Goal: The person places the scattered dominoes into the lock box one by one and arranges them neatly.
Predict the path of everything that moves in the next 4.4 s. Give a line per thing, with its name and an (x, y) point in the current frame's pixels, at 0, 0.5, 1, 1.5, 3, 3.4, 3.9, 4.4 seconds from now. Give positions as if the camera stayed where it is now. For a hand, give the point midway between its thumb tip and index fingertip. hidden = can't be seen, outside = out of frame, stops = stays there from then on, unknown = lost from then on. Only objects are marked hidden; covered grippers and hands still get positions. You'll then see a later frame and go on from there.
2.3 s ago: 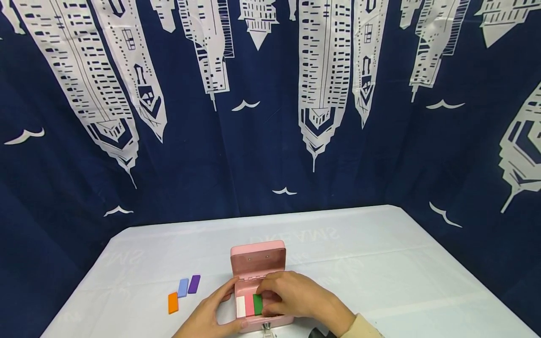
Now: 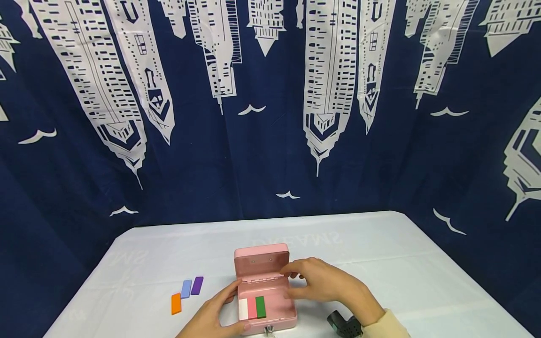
left hand: (252, 298) (251, 297) (250, 297) (250, 297) (247, 298) (228, 285) (207, 272) (204, 279)
right hand: (289, 285) (290, 294) stops

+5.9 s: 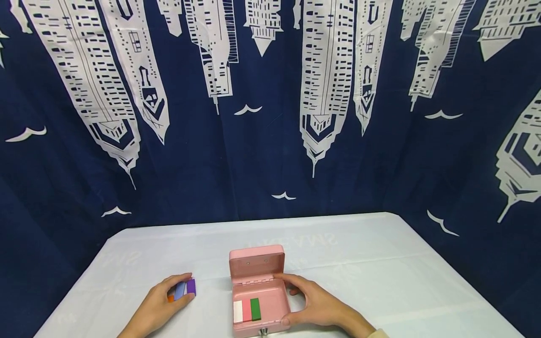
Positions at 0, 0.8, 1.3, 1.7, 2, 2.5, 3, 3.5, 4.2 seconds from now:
purple domino: (191, 287) (192, 289) (193, 288) (196, 286) (199, 283) (206, 283) (218, 285) (237, 285) (262, 295)
left hand: (200, 284) (202, 290) (203, 288) (205, 287) (209, 283) (217, 283) (229, 286) (246, 285) (272, 297)

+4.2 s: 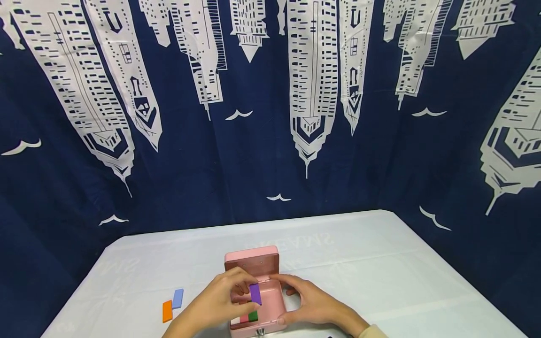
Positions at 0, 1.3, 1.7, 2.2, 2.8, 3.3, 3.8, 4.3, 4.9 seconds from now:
purple domino: (255, 295) (279, 303) stops
left hand: (265, 296) (288, 305) (287, 307) (288, 306) (260, 293) (223, 282) (203, 288) (192, 292) (187, 297)

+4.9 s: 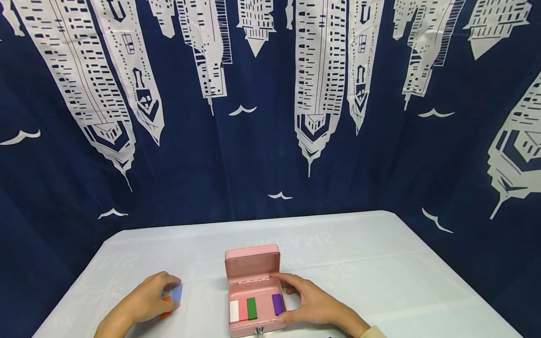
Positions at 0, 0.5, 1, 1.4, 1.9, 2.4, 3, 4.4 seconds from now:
light blue domino: (177, 294) (177, 293) (179, 291) (190, 286) (204, 280) (218, 286) (232, 294) (263, 300)
left hand: (187, 294) (188, 294) (190, 292) (201, 287) (215, 279) (228, 287) (244, 293) (272, 304)

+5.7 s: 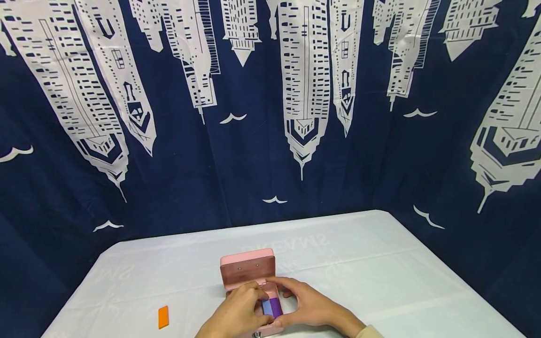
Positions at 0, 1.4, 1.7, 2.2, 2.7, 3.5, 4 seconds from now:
left hand: (276, 313) (278, 312) (279, 312) (276, 306) (271, 294) (243, 287) (219, 279)

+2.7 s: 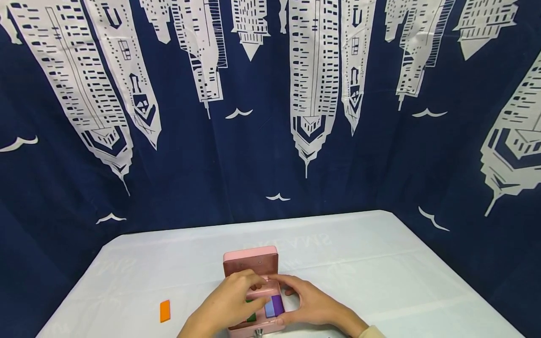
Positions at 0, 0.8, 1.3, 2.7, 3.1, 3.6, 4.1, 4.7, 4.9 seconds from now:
orange domino: (165, 311) (165, 311) (165, 311) (165, 311) (164, 308) (166, 301) (172, 294) (182, 284) (187, 282)
left hand: (274, 292) (247, 284) (223, 276) (171, 305) (171, 309) (175, 302) (181, 295) (191, 287) (196, 284)

